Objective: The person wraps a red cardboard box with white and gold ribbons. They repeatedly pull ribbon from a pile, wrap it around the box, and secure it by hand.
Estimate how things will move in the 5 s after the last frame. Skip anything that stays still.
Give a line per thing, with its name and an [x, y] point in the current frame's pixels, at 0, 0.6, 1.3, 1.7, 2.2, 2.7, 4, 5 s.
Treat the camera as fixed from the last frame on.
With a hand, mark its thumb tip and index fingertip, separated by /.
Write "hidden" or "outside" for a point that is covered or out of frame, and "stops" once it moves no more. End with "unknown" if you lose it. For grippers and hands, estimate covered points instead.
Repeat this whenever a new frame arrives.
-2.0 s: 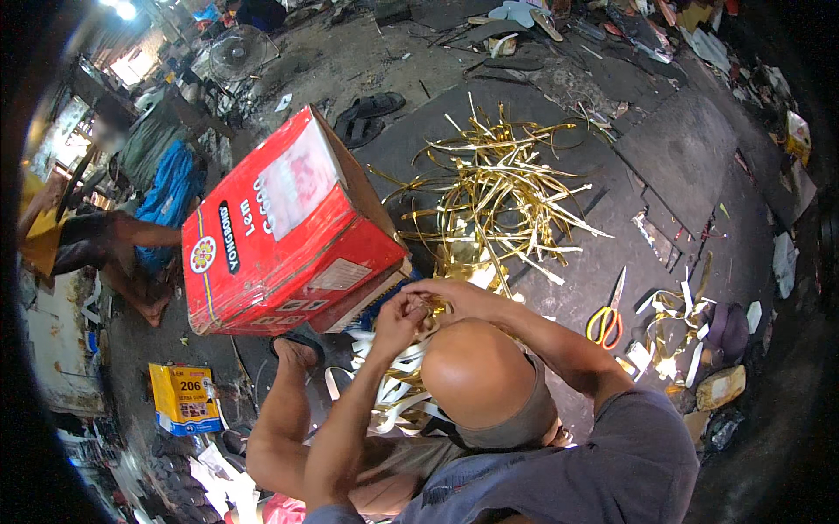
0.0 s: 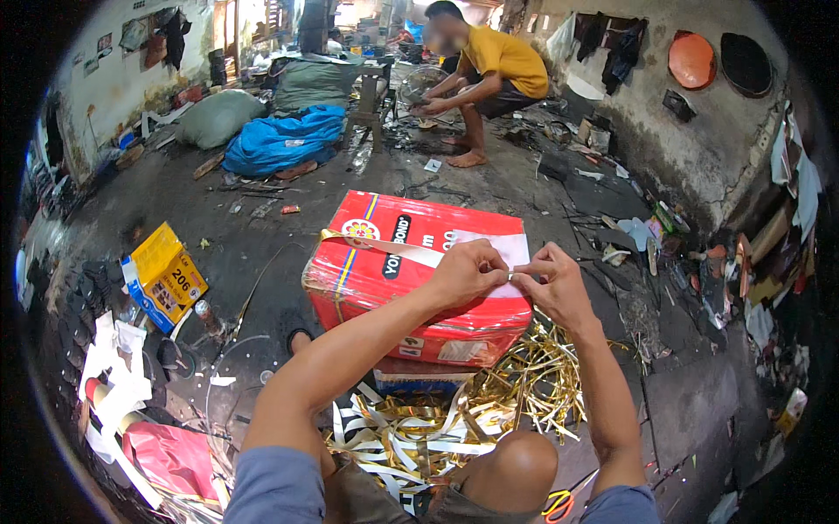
white and gold ribbon strip: [404, 250] [402, 251] [415, 255] [413, 256] [414, 261] [488, 314] hidden hidden
left hand: [505, 276]/[501, 272] [504, 265]/[497, 261] [519, 266]/[516, 266] [513, 267]/[511, 268] [512, 266]/[513, 264] [508, 268]/[509, 267] [520, 353]/[527, 335] [415, 332]/[405, 348]
right hand: [517, 279]/[518, 272] [513, 262]/[526, 260] [543, 236]/[533, 261] [522, 249]/[518, 259] [502, 287]/[497, 292] [475, 351]/[474, 356] [514, 365]/[510, 369] [463, 394]/[447, 391]

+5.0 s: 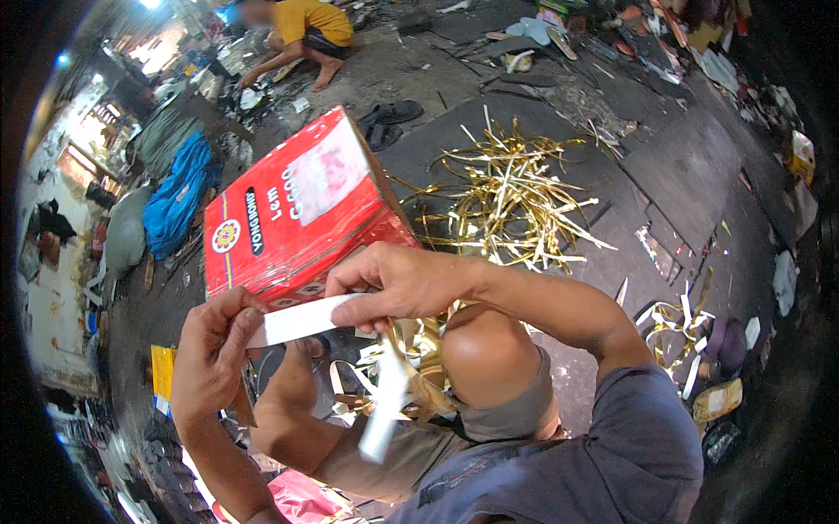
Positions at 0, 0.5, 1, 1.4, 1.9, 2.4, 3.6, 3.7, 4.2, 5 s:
white and gold ribbon strip: [319, 316] [140, 267] [253, 238] [270, 226] [267, 229] [264, 225] [274, 229] [277, 227] [279, 227] [413, 208]
left hand: [255, 308]/[264, 323] [98, 300]/[114, 288] [198, 253]/[205, 259] [227, 232]/[214, 208] [354, 172]/[346, 164] [365, 163]/[358, 159] [365, 159]/[362, 162] [367, 158]/[365, 160] [363, 155]/[363, 159] [357, 159]/[358, 159]
right hand: [336, 331]/[341, 329] [473, 319]/[461, 308] [318, 232]/[333, 237] [349, 174]/[350, 159] [364, 164]/[363, 151] [373, 156]/[366, 148] [374, 142]/[390, 156] [380, 140]/[387, 158] [356, 115]/[381, 126] [432, 255]/[433, 252]

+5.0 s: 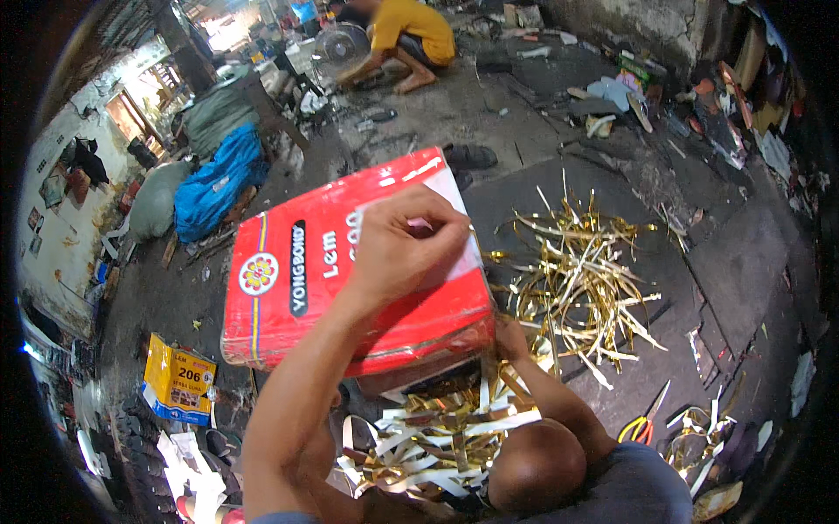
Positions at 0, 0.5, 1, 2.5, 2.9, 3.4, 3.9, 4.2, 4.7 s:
white and gold ribbon strip: hidden hidden hidden [441, 383] [366, 361] [500, 387] [330, 296] [317, 256] [303, 279]
left hand: [456, 222]/[457, 222] [449, 228]/[457, 222] [453, 238]/[466, 223] [320, 374]/[300, 368] [218, 361]/[200, 365] [499, 473]/[512, 367] [268, 306]/[265, 316] [253, 278]/[243, 277] [429, 244]/[422, 204]
right hand: [485, 322]/[486, 318] [497, 322]/[499, 328] [510, 329]/[517, 326] [485, 392]/[477, 374] [533, 366]/[538, 369] [516, 402]/[510, 381] [460, 302]/[456, 273] [428, 239]/[411, 223] [448, 229]/[437, 215]

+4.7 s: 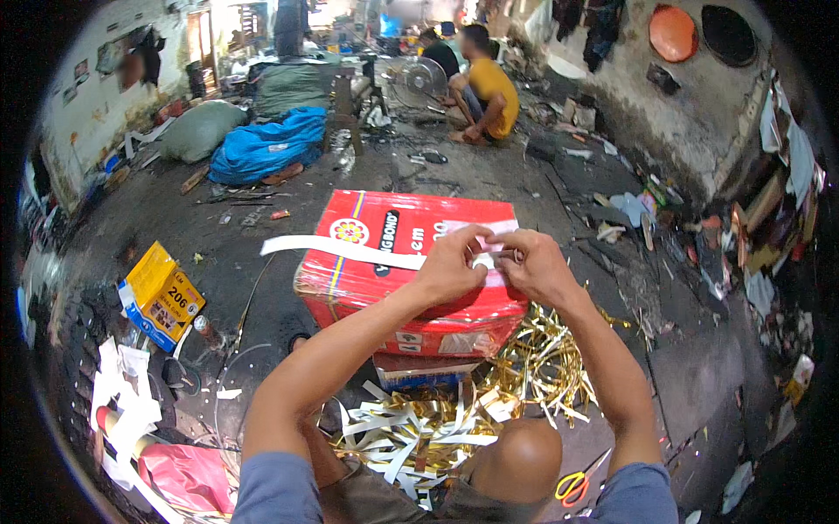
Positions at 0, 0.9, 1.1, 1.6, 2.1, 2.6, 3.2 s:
white and gold ribbon strip: [375, 255] [384, 254] [387, 254] [387, 252] [401, 258] [401, 256] [397, 263]
left hand: [483, 266]/[486, 238] [496, 267]/[493, 259] [499, 266]/[494, 258] [495, 258]/[491, 257] [509, 258]/[505, 257] [515, 254]/[513, 255] [501, 257]/[500, 257]
right hand: [501, 260]/[495, 249] [510, 268]/[510, 259] [511, 264]/[513, 257] [508, 251]/[517, 252] [524, 248]/[524, 263] [527, 215]/[524, 246] [486, 284]/[479, 289]

